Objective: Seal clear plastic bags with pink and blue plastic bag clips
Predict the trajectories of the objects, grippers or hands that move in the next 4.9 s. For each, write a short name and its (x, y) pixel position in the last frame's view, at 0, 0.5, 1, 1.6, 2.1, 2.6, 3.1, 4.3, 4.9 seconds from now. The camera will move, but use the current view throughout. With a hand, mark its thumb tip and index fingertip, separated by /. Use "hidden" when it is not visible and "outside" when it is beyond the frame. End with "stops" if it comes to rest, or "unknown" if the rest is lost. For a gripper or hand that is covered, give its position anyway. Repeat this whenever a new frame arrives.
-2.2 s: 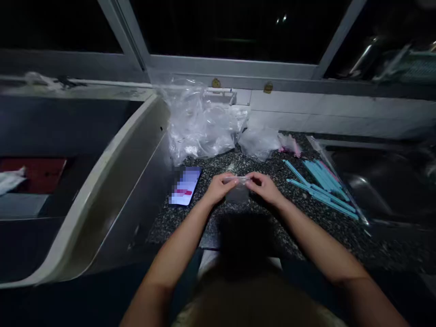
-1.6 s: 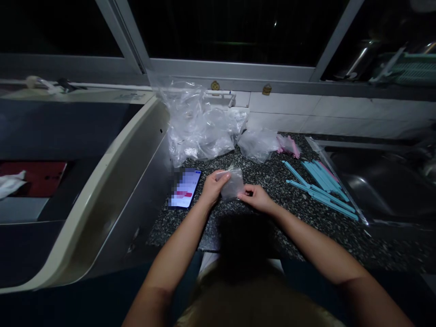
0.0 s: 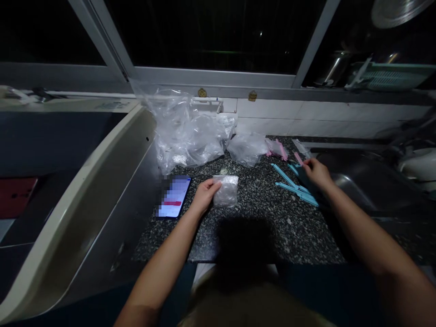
small clear plastic bag: (225, 190) (222, 188) (220, 186) (222, 187) (226, 197) (218, 193) (220, 193) (224, 200) (225, 200)
pink bag clip: (300, 161) (245, 190) (245, 188) (243, 176) (224, 185) (222, 184) (225, 183) (227, 187) (227, 187)
left hand: (223, 183)/(223, 185) (218, 180)/(219, 182) (216, 179)/(216, 180) (219, 180)/(219, 181) (228, 188)/(228, 185) (219, 181)/(219, 182) (221, 181)/(220, 183) (216, 177)/(225, 191) (220, 179)/(223, 193)
right hand: (303, 166)/(302, 164) (252, 192)/(249, 191) (254, 187)/(251, 189) (253, 181)/(251, 180) (238, 185)/(236, 184) (245, 179)/(243, 181) (245, 184)/(243, 183) (237, 193)/(236, 190) (237, 194)/(238, 193)

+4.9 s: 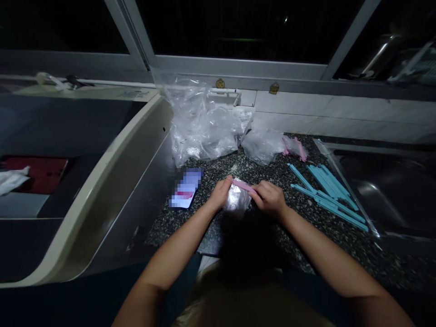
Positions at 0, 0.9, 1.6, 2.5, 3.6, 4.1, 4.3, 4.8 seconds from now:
small clear plastic bag: (236, 197) (237, 197) (237, 195) (236, 194) (233, 190) (232, 189) (233, 190) (236, 190)
pink bag clip: (243, 185) (243, 185) (247, 182) (248, 182) (261, 179) stops
left hand: (233, 175)/(234, 189) (233, 175)/(234, 188) (231, 173)/(232, 187) (228, 171)/(229, 184) (222, 168)/(223, 179) (221, 166)/(223, 177) (222, 167)/(224, 178) (233, 177)/(234, 177)
right hand: (249, 192)/(250, 191) (250, 191)/(250, 190) (255, 188)/(253, 185) (261, 185)/(259, 183) (269, 181)/(268, 179) (266, 180)/(269, 178) (264, 182)/(267, 180) (261, 182)/(263, 179)

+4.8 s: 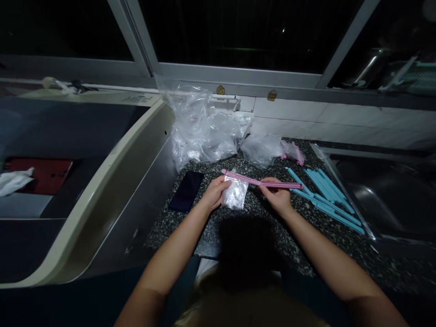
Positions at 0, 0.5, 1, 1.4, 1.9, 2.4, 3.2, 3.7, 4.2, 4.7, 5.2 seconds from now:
small clear plastic bag: (235, 193) (218, 183) (233, 189) (236, 193) (235, 194) stops
pink bag clip: (261, 183) (263, 179) (263, 180) (259, 185) (256, 187) (252, 190) (244, 187) (240, 189) (238, 186) (243, 182) (239, 184)
left hand: (232, 179)/(233, 179) (217, 177)/(217, 177) (231, 182)/(231, 181) (235, 184)/(235, 182) (235, 184)/(235, 185) (234, 185)/(233, 184) (237, 186)/(234, 187) (237, 186)/(235, 186) (238, 188)/(238, 186) (237, 189)/(238, 185) (236, 186)/(235, 184)
right hand: (259, 185)/(261, 182) (261, 181)/(263, 178) (261, 181)/(263, 178) (257, 186)/(259, 184) (255, 188)/(255, 187) (251, 191)/(251, 191) (254, 196)/(251, 194) (251, 195)/(248, 192) stops

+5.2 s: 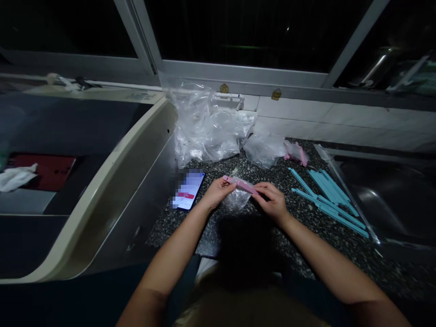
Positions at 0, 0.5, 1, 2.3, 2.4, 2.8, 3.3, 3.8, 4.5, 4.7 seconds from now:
small clear plastic bag: (237, 196) (237, 197) (238, 198) (235, 197) (235, 198) (235, 199) (235, 200) (236, 200) (248, 195) (249, 195)
pink bag clip: (242, 184) (242, 184) (242, 184) (243, 187) (243, 187) (243, 189) (243, 190) (244, 191) (250, 180) (250, 181)
left hand: (239, 186)/(237, 184) (241, 186)/(237, 184) (241, 187)/(239, 185) (238, 183)/(237, 186) (239, 184)/(237, 187) (240, 186)/(238, 187) (240, 186)/(237, 190) (240, 185)/(238, 190) (245, 194)/(241, 199) (246, 197)/(241, 201)
right hand: (253, 194)/(251, 190) (253, 193)/(250, 189) (253, 193)/(249, 188) (251, 195)/(249, 187) (250, 194)/(250, 185) (247, 199)/(246, 200) (247, 198)/(246, 202) (248, 197)/(247, 202) (259, 187)/(257, 191) (260, 186)/(257, 190)

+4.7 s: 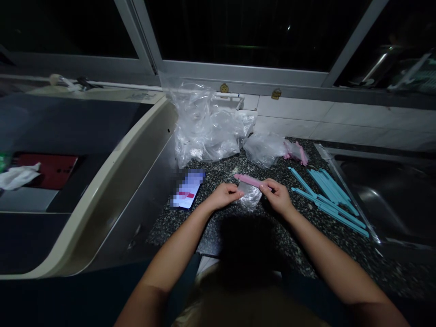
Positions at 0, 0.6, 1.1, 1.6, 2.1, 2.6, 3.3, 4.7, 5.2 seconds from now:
small clear plastic bag: (249, 194) (240, 201) (237, 191) (235, 197) (240, 193) (255, 191) (303, 151) (298, 147) (313, 145)
pink bag clip: (249, 180) (240, 189) (235, 180) (238, 187) (240, 184) (269, 182) (327, 147) hidden (322, 150)
left hand: (246, 196)/(241, 200) (244, 191)/(240, 192) (236, 181)/(231, 185) (241, 187)/(236, 190) (243, 192)/(241, 191) (244, 191)/(241, 191) (283, 157)/(280, 161) (290, 160)/(288, 160) (220, 179)/(216, 174)
right hand: (259, 185)/(257, 189) (253, 191)/(253, 192) (247, 196)/(252, 202) (254, 192)/(254, 183) (258, 189)/(255, 186) (261, 184)/(261, 183) (301, 157)/(301, 161) unknown

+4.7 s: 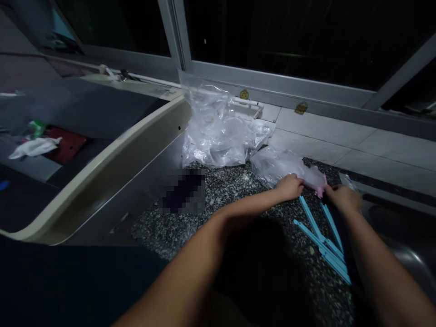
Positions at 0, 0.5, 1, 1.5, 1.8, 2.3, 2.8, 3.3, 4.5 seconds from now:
small clear plastic bag: (309, 177) (288, 172) stops
larger clear plastic bag: (275, 167) (275, 167) (271, 165) (269, 179) (257, 204) (245, 236) (241, 220) (244, 232) (245, 244)
left hand: (301, 186)/(300, 185) (216, 188)/(214, 181) (232, 184)/(232, 177) (250, 181)/(252, 172) (235, 210)/(237, 210) (225, 253)/(226, 247) (212, 207)/(224, 205) (223, 243)/(227, 239) unknown

